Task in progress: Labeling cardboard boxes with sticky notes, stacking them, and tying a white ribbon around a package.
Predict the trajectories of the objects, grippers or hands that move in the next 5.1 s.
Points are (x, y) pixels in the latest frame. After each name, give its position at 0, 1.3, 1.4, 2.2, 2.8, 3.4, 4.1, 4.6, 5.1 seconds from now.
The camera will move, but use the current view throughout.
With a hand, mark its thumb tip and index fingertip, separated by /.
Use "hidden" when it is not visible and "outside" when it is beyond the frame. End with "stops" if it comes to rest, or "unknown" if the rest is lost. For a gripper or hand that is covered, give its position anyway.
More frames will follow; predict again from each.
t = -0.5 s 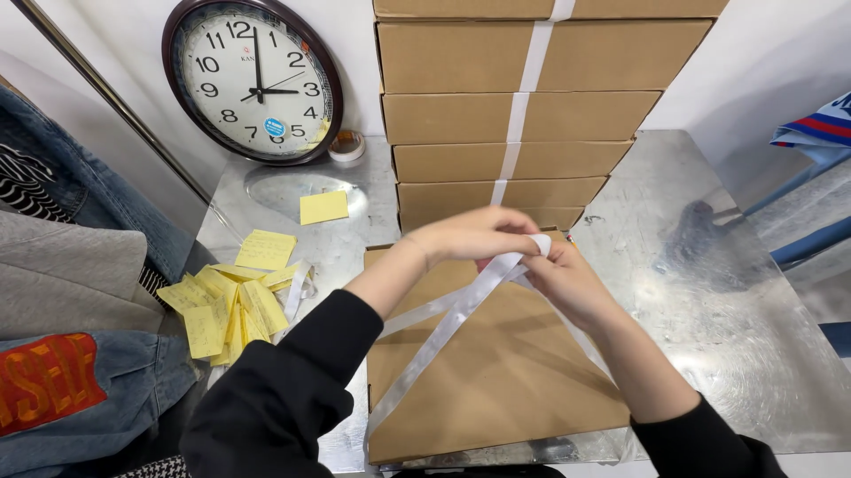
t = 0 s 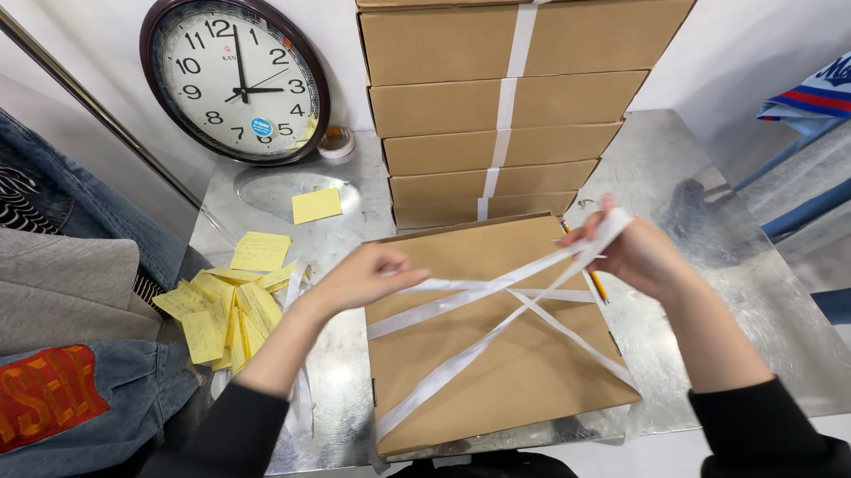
flat brown cardboard box: (492, 332) (492, 332) (492, 332) (492, 332) (492, 332) (492, 332) (492, 332) (493, 356) (493, 363)
long white ribbon: (512, 287) (474, 334) (476, 332) (508, 307) (479, 304) (490, 314) (489, 320) (484, 353) (492, 362)
right hand: (605, 193)/(588, 237) (637, 201)/(645, 186) (631, 218)/(622, 183) (514, 264)/(511, 262) (484, 233)/(487, 237) (478, 232)/(484, 234) (464, 230)/(471, 229) (505, 255)/(511, 255) (517, 262)/(521, 265)

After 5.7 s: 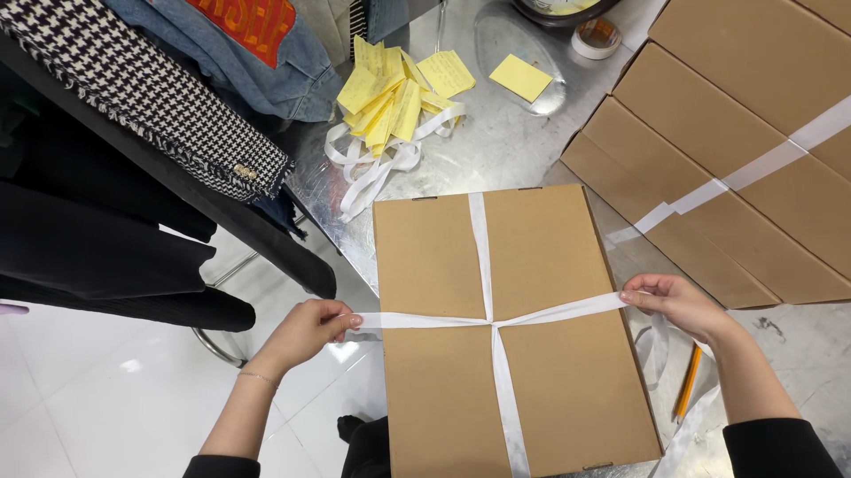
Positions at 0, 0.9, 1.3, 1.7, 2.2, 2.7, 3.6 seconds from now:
flat brown cardboard box: (503, 327) (505, 327) (497, 323) (510, 308) (531, 301) (518, 325) (514, 327)
long white ribbon: (493, 324) (494, 320) (492, 321) (516, 321) (534, 312) (512, 318) (510, 325)
left hand: (359, 318)/(350, 338) (381, 333)/(389, 330) (372, 329)/(381, 312) (366, 318)/(379, 301) (403, 306)/(396, 300) (401, 334)/(399, 331) (327, 315)/(328, 339)
right hand: (621, 295)/(623, 302) (600, 303)/(596, 304) (595, 314)/(593, 307) (612, 297)/(608, 284) (655, 270)/(649, 262) (618, 311)/(613, 304) (648, 329)/(630, 323)

